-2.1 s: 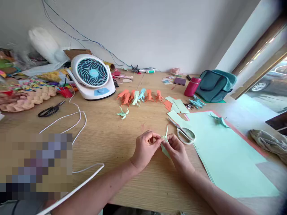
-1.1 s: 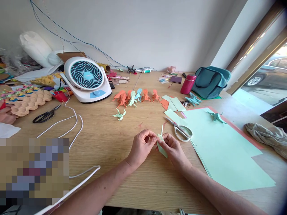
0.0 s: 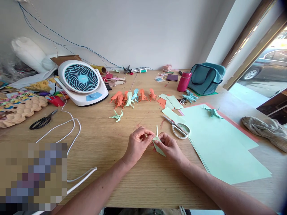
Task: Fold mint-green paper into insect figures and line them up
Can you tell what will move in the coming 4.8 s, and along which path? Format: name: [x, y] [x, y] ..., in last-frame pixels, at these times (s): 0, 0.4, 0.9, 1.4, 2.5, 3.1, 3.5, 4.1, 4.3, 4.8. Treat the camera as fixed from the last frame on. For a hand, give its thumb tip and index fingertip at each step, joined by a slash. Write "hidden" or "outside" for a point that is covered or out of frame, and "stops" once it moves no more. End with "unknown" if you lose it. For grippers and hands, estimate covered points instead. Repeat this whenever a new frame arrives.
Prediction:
left hand: [154, 135]/[153, 139] [153, 133]/[153, 136] [158, 137]/[149, 128] [158, 138]/[157, 135] [159, 138]/[157, 137] [159, 137]/[158, 140] [157, 135]/[154, 138] [162, 135]/[159, 135] [161, 134]/[158, 133] [157, 134]/[155, 136]
right hand: [155, 140]/[158, 142] [156, 140]/[158, 142] [160, 136]/[161, 139] [158, 138]/[158, 139] [160, 135]/[162, 138] [160, 137]/[160, 139] [161, 136]/[162, 134] [163, 134]/[162, 138] [163, 135]/[161, 137] [159, 136]/[159, 137]

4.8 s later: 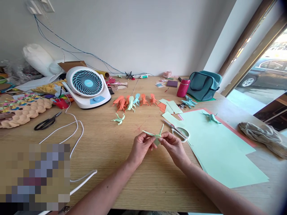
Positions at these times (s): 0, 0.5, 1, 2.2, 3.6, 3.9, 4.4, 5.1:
mint-green folded paper insect: [157, 139] [157, 140] [157, 142] [153, 143] [158, 142] [157, 140] [158, 140] [149, 134]
left hand: [157, 136]/[156, 138] [158, 139]/[155, 140] [159, 139]/[158, 138] [156, 135]/[153, 140] [159, 139]/[155, 143] [158, 139]/[155, 141] [159, 140]/[156, 139] [151, 132]/[147, 136]
right hand: [159, 138]/[159, 140] [159, 140]/[160, 134] [158, 142]/[161, 142] [154, 143]/[154, 148] [160, 138]/[160, 144] [159, 137]/[159, 141] [160, 138]/[160, 139] [154, 145]/[157, 148]

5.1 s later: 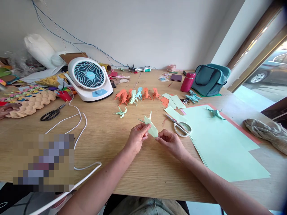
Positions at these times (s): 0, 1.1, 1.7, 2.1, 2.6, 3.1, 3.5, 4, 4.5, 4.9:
mint-green folded paper insect: [151, 127] [151, 128] [152, 128] [150, 128] [154, 133] [163, 143] [165, 148] [161, 148] [158, 147] [158, 146]
left hand: [153, 125]/[148, 129] [153, 125]/[149, 131] [154, 126]/[149, 133] [152, 125]/[147, 132] [156, 128]/[151, 134] [162, 142]/[166, 143] [155, 144]/[165, 146] [159, 139]/[159, 139] [159, 137]/[159, 137] [158, 135]/[158, 137]
right hand: [156, 138]/[158, 141] [155, 138]/[155, 144] [156, 137]/[156, 139] [155, 138]/[157, 141] [162, 136]/[157, 134] [165, 128]/[162, 130] [164, 136]/[163, 136] [165, 139]/[163, 138] [167, 137]/[164, 138] [165, 136]/[164, 137]

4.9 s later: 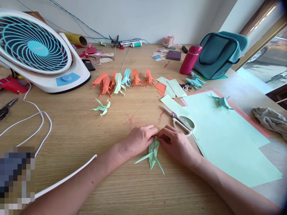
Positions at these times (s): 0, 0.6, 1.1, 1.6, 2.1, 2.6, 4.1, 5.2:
left hand: [153, 137]/[153, 139] [151, 140]/[155, 141] [149, 143]/[157, 141] [150, 146]/[155, 146] [151, 147]/[157, 145] [152, 148]/[157, 146] [151, 148]/[159, 146] [151, 143]/[159, 141]
right hand: [162, 138]/[161, 141] [165, 138]/[156, 140] [167, 143]/[157, 142] [165, 139]/[159, 139] [162, 136]/[160, 140] [164, 138]/[158, 142] stops

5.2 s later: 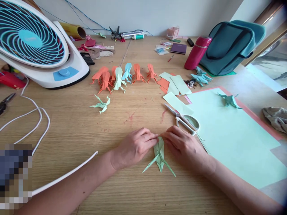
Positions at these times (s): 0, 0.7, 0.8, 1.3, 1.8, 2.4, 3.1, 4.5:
mint-green folded paper insect: [159, 154] [159, 160] [158, 160] [158, 159] [158, 159] [161, 157] [161, 157] [169, 162]
left hand: [152, 144]/[161, 142] [157, 141]/[157, 143] [158, 141]/[159, 142] [155, 142]/[155, 146] [155, 143]/[156, 146] [158, 144]/[157, 147] [154, 142]/[153, 147] [167, 148]/[163, 154]
right hand: [167, 139]/[162, 142] [163, 143]/[164, 147] [163, 143]/[164, 148] [161, 143]/[163, 147] [163, 143]/[162, 148] [162, 144]/[168, 151] [163, 146]/[168, 152] [165, 146]/[164, 146]

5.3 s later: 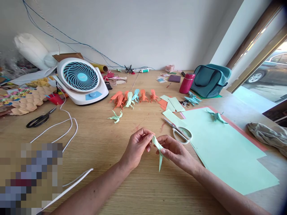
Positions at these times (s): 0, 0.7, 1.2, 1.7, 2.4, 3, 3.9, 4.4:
left hand: [155, 134]/[154, 138] [157, 146]/[158, 144] [157, 145]/[157, 146] [156, 145]/[153, 143] [152, 151]/[145, 143] [160, 150]/[158, 142] [159, 148]/[161, 141] [166, 152]/[160, 144]
right hand: [161, 149]/[156, 146] [164, 150]/[161, 143] [164, 149]/[161, 142] [165, 149]/[162, 143] [162, 150]/[158, 143] [160, 153]/[157, 143] [163, 146]/[162, 144] [161, 146]/[161, 146]

